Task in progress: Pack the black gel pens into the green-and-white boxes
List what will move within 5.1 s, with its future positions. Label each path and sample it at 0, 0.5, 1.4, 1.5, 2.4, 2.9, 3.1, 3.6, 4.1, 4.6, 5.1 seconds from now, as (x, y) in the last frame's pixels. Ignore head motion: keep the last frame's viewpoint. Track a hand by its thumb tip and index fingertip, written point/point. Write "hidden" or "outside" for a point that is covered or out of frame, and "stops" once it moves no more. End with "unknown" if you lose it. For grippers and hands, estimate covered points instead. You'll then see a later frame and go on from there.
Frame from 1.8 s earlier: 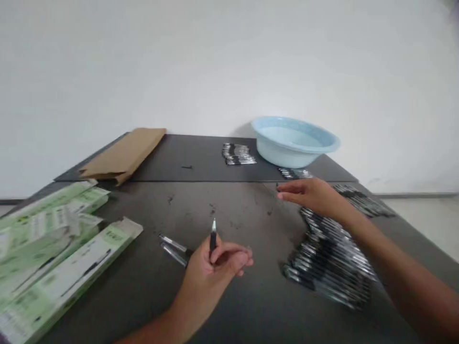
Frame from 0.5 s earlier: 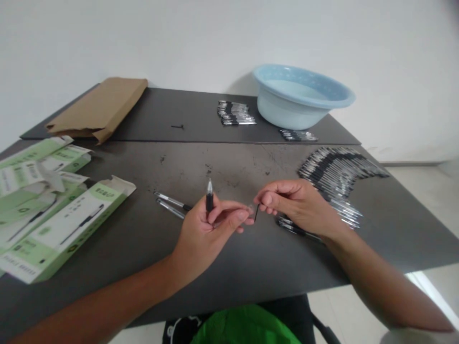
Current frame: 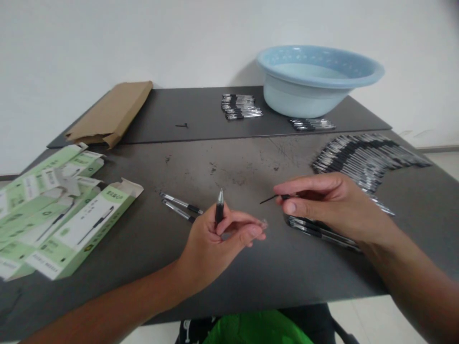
uncapped black gel pen: (219, 217) (245, 239) (252, 244) (253, 244) (240, 224) (219, 205) (216, 204) (215, 201) (212, 196) (216, 202) (215, 204)
black pen clip: (275, 198) (260, 211) (263, 225) (263, 224) (280, 198) (268, 221) (265, 222) (261, 234) (266, 232) (254, 219) (264, 227)
clear plastic pen cap: (263, 225) (282, 261) (279, 270) (279, 270) (277, 253) (261, 218) (260, 215) (252, 210) (248, 215) (249, 217) (255, 215)
left hand: (261, 224)/(226, 235) (283, 260)/(274, 263) (279, 270)/(280, 277) (280, 271)/(280, 275) (281, 256)/(240, 245) (265, 221)/(228, 231) (262, 222)/(222, 229) (261, 221)/(217, 223) (254, 207)/(216, 218) (254, 209)/(214, 224) (259, 211)/(216, 229)
right hand: (279, 211)/(274, 188) (266, 227)/(270, 204) (274, 242)/(268, 225) (274, 243)/(268, 224) (286, 195)/(285, 186) (271, 219)/(268, 202) (268, 222)/(268, 201) (263, 226)/(253, 215) (269, 227)/(253, 216) (262, 230)/(250, 225) (268, 219)/(254, 216)

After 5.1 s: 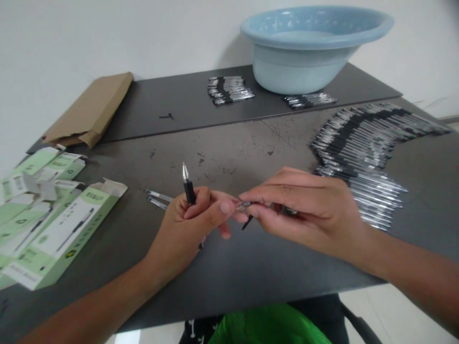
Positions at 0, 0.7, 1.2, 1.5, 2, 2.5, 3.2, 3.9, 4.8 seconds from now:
uncapped black gel pen: (191, 198) (188, 205) (184, 209) (186, 213) (188, 220) (190, 220) (191, 211) (194, 207) (179, 195)
black pen clip: (247, 221) (245, 215) (242, 216) (246, 211) (247, 212) (244, 212) (241, 221) (243, 231) (241, 199)
clear plastic pen cap: (240, 206) (243, 205) (243, 206) (245, 209) (241, 214) (239, 214) (241, 212) (247, 218) (242, 203)
left hand: (241, 202)/(196, 226) (243, 210)/(190, 232) (239, 212)/(192, 236) (242, 215)/(190, 240) (243, 219)/(190, 249) (242, 221)/(192, 250) (244, 215)/(195, 241) (249, 217)/(197, 233) (238, 208)/(184, 222)
right hand: (253, 211)/(234, 209) (248, 217)/(244, 200) (246, 221)/(239, 206) (245, 220)/(241, 207) (246, 222)/(252, 206) (243, 221)/(248, 212) (247, 220)/(236, 212) (254, 224)/(237, 216) (249, 205)/(249, 203)

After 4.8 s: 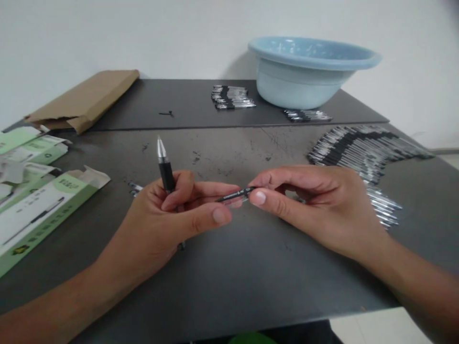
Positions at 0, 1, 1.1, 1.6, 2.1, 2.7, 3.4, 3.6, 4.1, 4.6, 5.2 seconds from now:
uncapped black gel pen: (169, 183) (161, 186) (161, 186) (161, 189) (160, 195) (157, 186) (159, 197) (164, 201) (172, 194) (171, 191) (183, 204)
black pen clip: (237, 195) (230, 202) (230, 200) (233, 194) (237, 202) (235, 195) (235, 199) (236, 205) (234, 199) (231, 201) (234, 212)
clear plastic pen cap: (237, 200) (236, 203) (236, 204) (241, 204) (242, 211) (240, 205) (242, 208) (243, 214) (242, 208) (239, 205) (242, 218)
left hand: (233, 204)/(169, 217) (230, 200)/(164, 222) (231, 200)/(164, 222) (232, 200)/(164, 226) (241, 213)/(165, 230) (239, 210)/(164, 224) (237, 214)/(166, 234) (241, 218)/(165, 237) (238, 210)/(173, 228) (234, 208)/(171, 225) (252, 232)/(180, 239)
right hand: (246, 201)/(246, 200) (253, 213)/(246, 209) (250, 214)/(249, 206) (245, 219)/(248, 203) (254, 228)/(248, 213) (256, 214)/(253, 203) (251, 218)/(254, 209) (248, 225)/(251, 217) (241, 226)/(247, 208) (247, 215)/(246, 200) (240, 222)/(234, 217)

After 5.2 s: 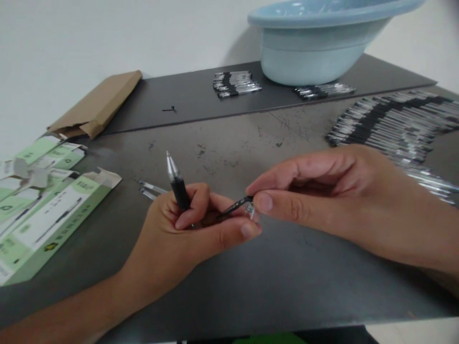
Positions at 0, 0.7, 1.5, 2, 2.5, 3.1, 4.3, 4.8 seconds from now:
uncapped black gel pen: (182, 198) (192, 203) (193, 211) (196, 211) (187, 199) (184, 209) (197, 209) (186, 203)
black pen clip: (237, 204) (247, 209) (247, 217) (246, 220) (242, 212) (236, 212) (243, 224) (240, 212)
clear plastic pen cap: (250, 210) (251, 215) (252, 222) (253, 225) (246, 216) (245, 215) (250, 228) (246, 215)
left hand: (262, 226)/(183, 235) (262, 224)/(198, 241) (264, 236)/(188, 246) (265, 236)/(189, 251) (260, 233)/(183, 236) (249, 229)/(186, 245) (257, 236)/(195, 251) (256, 225)/(179, 240)
right hand: (244, 216)/(238, 210) (260, 222)/(255, 231) (260, 225)/(260, 233) (260, 232)/(257, 244) (252, 224)/(245, 212) (259, 209)/(248, 222) (266, 240)/(266, 245) (246, 234)/(240, 206)

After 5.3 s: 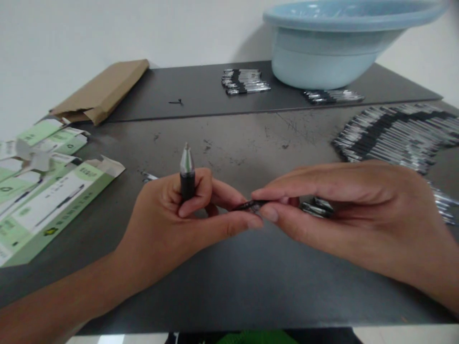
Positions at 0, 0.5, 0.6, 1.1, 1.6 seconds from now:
uncapped black gel pen: (188, 188) (175, 168) (176, 168) (195, 171) (187, 167)
black pen clip: (246, 205) (253, 190) (253, 193) (247, 186) (242, 178)
clear plastic pen cap: (253, 209) (249, 211) (249, 216) (242, 201) (238, 195)
left hand: (258, 221)/(183, 225) (253, 201)/(178, 208) (250, 208)/(177, 207) (250, 187)/(193, 196) (243, 179)/(190, 195)
right hand: (260, 213)/(251, 208) (262, 202)/(254, 191) (260, 204)/(252, 194) (243, 202)/(243, 186) (238, 198)/(240, 169)

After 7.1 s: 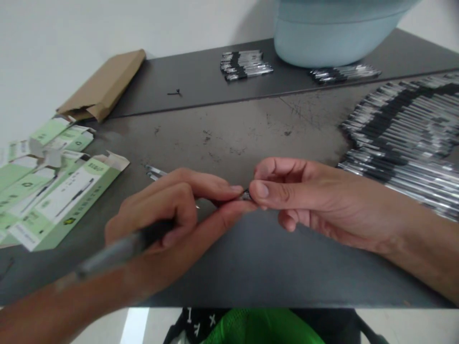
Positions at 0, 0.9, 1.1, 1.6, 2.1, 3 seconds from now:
uncapped black gel pen: (154, 234) (168, 176) (171, 175) (168, 170) (170, 180) (182, 164)
black pen clip: (245, 194) (248, 195) (247, 193) (239, 189) (238, 194) (246, 178)
clear plastic pen cap: (242, 197) (244, 199) (243, 195) (240, 187) (240, 206) (243, 185)
left hand: (246, 213)/(179, 247) (247, 188)/(173, 218) (246, 183)/(178, 218) (241, 174)/(177, 212) (247, 185)/(177, 220) (241, 180)/(182, 201)
right hand: (250, 206)/(255, 195) (247, 212)/(256, 183) (247, 209)/(251, 195) (237, 200)/(239, 160) (235, 199)/(240, 192) (241, 188)/(243, 159)

